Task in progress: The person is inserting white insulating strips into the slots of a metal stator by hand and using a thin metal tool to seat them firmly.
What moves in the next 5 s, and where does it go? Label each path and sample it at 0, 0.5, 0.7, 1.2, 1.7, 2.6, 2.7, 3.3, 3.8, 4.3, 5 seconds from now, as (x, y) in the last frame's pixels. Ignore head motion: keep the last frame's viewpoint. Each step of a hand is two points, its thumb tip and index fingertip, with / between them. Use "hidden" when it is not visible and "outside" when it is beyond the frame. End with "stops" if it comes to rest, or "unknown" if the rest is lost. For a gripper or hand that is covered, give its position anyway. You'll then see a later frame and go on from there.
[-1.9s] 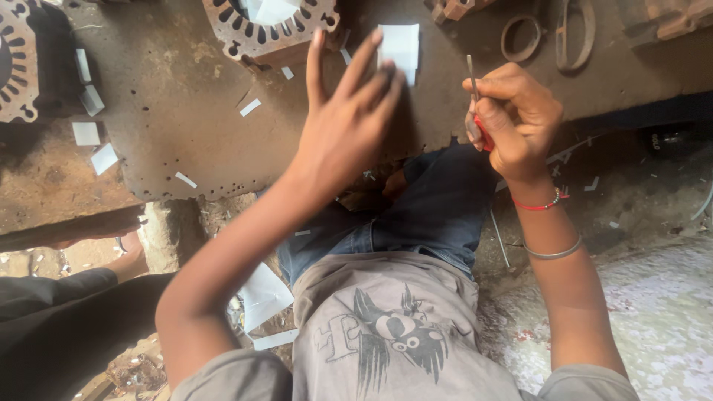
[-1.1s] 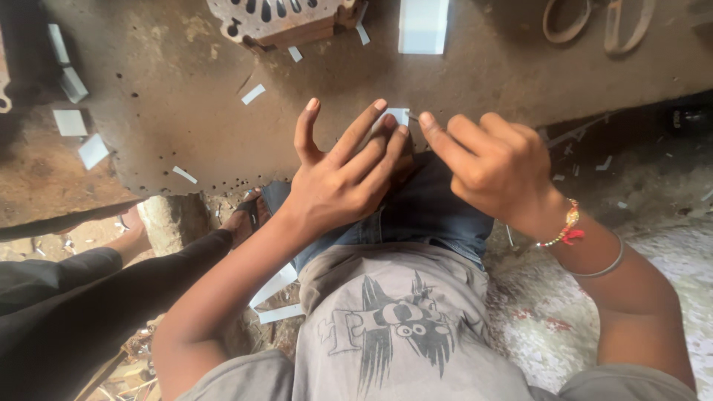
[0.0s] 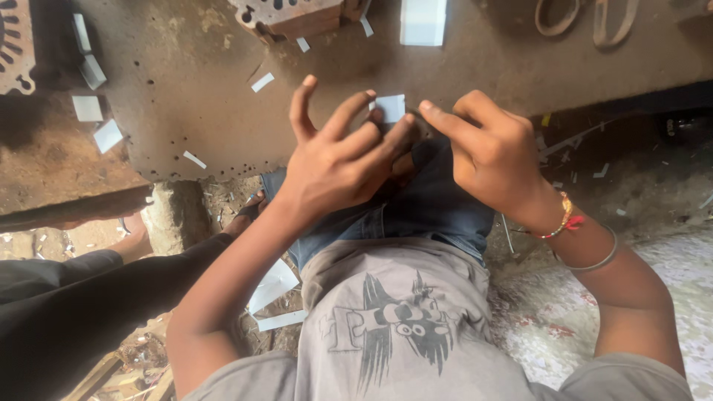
thin metal tool with red handle: (426, 115) (420, 128) (423, 131) (499, 101) (506, 104) (430, 124) (430, 119) (428, 119) (436, 165) (426, 118) (415, 133)
white insulating strip: (388, 109) (386, 119) (384, 117) (329, 45) hidden hidden hidden hidden hidden hidden hidden
white insulating strip: hidden hidden hidden hidden hidden (396, 105) (397, 108) (390, 104) (382, 99) (383, 109) (382, 108)
left hand: (383, 149)/(409, 116) (379, 149)/(396, 130) (378, 143)/(390, 114) (334, 66)/(343, 67) (292, 21)/outside (386, 146)/(404, 122) (387, 147)/(405, 123) (388, 132)/(395, 98) (376, 123)/(385, 95) (379, 147)/(396, 115) (382, 143)/(386, 105)
right hand: (457, 126)/(425, 107) (461, 136)/(423, 121) (443, 132)/(422, 121) (506, 94)/(500, 82) (507, 95)/(508, 81) (469, 134)/(429, 119) (472, 133)/(431, 111) (446, 127)/(426, 106) (465, 162)/(434, 153) (458, 131)/(419, 112) (430, 135)/(430, 132)

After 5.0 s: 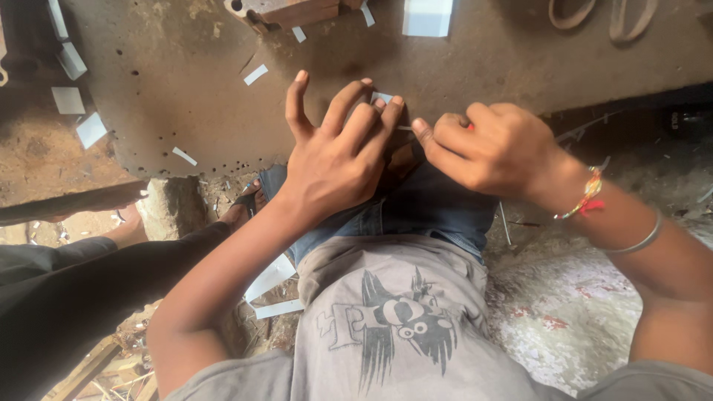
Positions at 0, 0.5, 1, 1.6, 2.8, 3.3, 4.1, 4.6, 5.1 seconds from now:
thin metal tool with red handle: (418, 128) (501, 90) (507, 90) (493, 102) (450, 155) (440, 115) (498, 100) (514, 83) (509, 82)
white insulating strip: (384, 102) outside hidden hidden hidden hidden hidden hidden hidden
white insulating strip: (427, 23) (427, 23) (427, 23) (408, 85) (393, 92) (401, 101) (398, 128) hidden hidden
left hand: (383, 138)/(389, 99) (302, 33)/(313, 33) outside (392, 130)/(399, 99) (375, 116)/(389, 92) (396, 144)/(414, 113) (394, 148)/(409, 125) unknown
right hand: (433, 130)/(433, 128) (504, 81)/(496, 69) (512, 81)/(505, 68) (495, 90)/(483, 76) (479, 159)/(450, 142) (479, 129)/(440, 104) (497, 95)/(481, 88) (521, 82)/(513, 64) (517, 82)/(510, 63)

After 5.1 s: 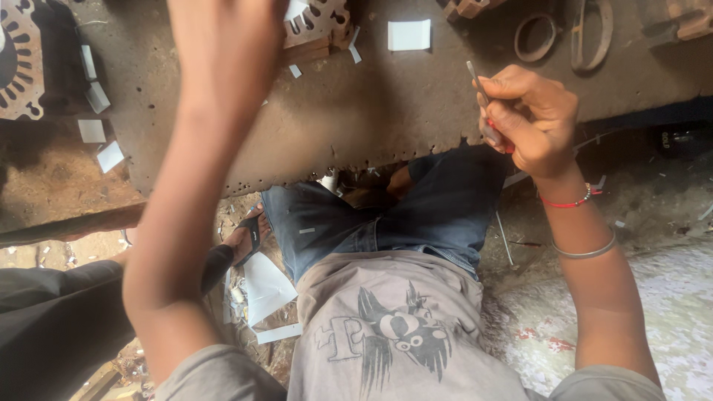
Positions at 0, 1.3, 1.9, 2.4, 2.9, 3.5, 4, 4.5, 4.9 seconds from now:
thin metal tool with red handle: (483, 104) (433, 137) (436, 161) (420, 134) (414, 148) (496, 98) (495, 99) (497, 105) (432, 137)
white insulating strip: hidden hidden hidden hidden hidden hidden hidden (404, 106) (396, 120)
right hand: (492, 103)/(483, 87) (444, 135)/(436, 129) (465, 163)/(434, 152) (454, 144)/(424, 129) (429, 150)/(433, 152) (502, 97)/(495, 85) (501, 97)/(496, 83) (499, 99)/(494, 88) (469, 139)/(437, 130)

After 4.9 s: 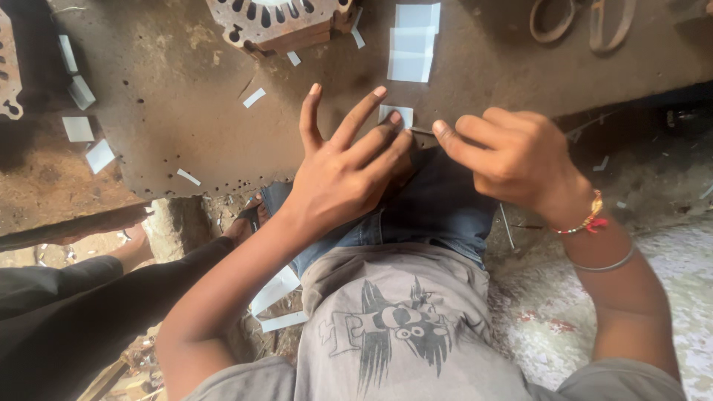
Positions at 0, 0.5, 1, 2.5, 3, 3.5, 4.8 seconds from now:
thin metal tool with red handle: (435, 134) (425, 150) (434, 126) (497, 93) (496, 93) (427, 133) (432, 125)
white insulating strip: (397, 117) (385, 125) (381, 119) hidden hidden hidden hidden
white insulating strip: (409, 67) (409, 67) (409, 67) (409, 67) (407, 72) (385, 117) (392, 121)
left hand: (391, 162)/(405, 132) (399, 159)/(399, 120) (371, 154)/(393, 117) unknown
right hand: (473, 136)/(439, 127) (446, 155)/(435, 149) (466, 141)/(438, 121) (505, 92)/(498, 75) (502, 93)/(495, 78) (463, 141)/(429, 122) (462, 135)/(427, 117)

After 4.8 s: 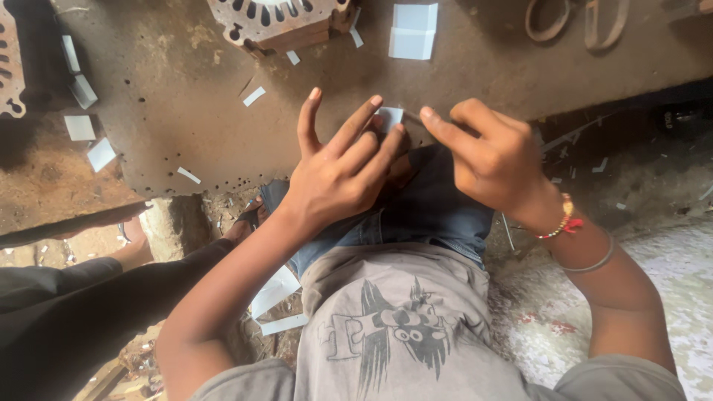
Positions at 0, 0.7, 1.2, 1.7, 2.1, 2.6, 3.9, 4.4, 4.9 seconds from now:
thin metal tool with red handle: (428, 121) (418, 147) (490, 102) (491, 100) (475, 114) (433, 110) (426, 128) (426, 140) (493, 94)
white insulating strip: (411, 45) (411, 45) (411, 45) (411, 45) (391, 102) (395, 103) (390, 114) (380, 119) hidden
right hand: (457, 132)/(422, 113) (457, 143)/(427, 137) (495, 99)/(488, 87) (496, 97)/(491, 87) (475, 105)/(462, 93) (464, 125)/(435, 107) (464, 135)/(428, 119) (469, 138)/(433, 137) (497, 92)/(493, 84)

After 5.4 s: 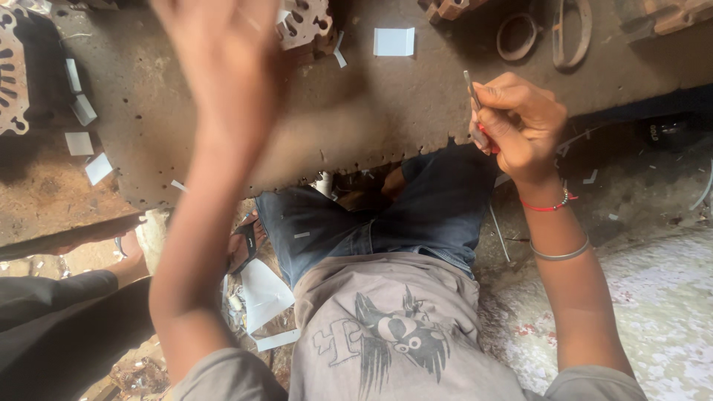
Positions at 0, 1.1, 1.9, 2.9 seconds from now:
thin metal tool with red handle: (476, 108) (417, 127) (438, 145) (416, 128)
white insulating strip: (393, 42) (380, 128) (370, 124) (381, 125)
left hand: (255, 9)/outside (379, 163)/(389, 138) (362, 154)/(375, 125) (372, 155)/(386, 137)
right hand: (479, 106)/(475, 97) (450, 143)/(419, 121) (458, 155)/(429, 139) (448, 145)/(420, 124)

